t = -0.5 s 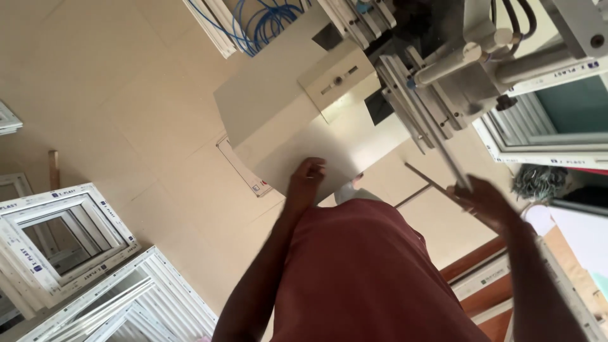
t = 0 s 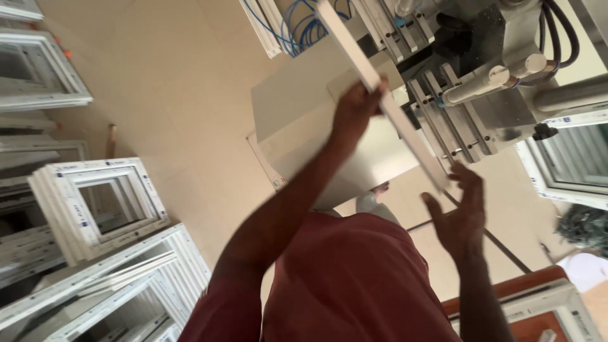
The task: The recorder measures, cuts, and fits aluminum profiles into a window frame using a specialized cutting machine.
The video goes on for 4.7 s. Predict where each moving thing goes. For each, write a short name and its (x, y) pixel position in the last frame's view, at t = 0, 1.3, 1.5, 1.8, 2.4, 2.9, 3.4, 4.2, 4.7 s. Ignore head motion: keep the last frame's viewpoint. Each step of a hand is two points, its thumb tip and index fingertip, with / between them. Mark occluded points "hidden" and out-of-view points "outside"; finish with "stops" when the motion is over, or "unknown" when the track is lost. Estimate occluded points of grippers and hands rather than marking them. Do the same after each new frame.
white profile strip: (382, 95) outside outside (350, 2) (370, 205) (333, 196) stops
left hand: (382, 83)/(384, 83) outside outside outside (363, 202)/(357, 194) (323, 234)/(330, 225) (353, 295)/(357, 277) (381, 273)/(395, 258) (399, 287)/(408, 277)
right hand: (425, 191)/(449, 167) (361, 228)/(368, 223) (360, 234)/(368, 229) (341, 246)/(349, 243) (285, 317)/(289, 315) (223, 306)/(228, 303) (222, 323)/(227, 315) outside outside

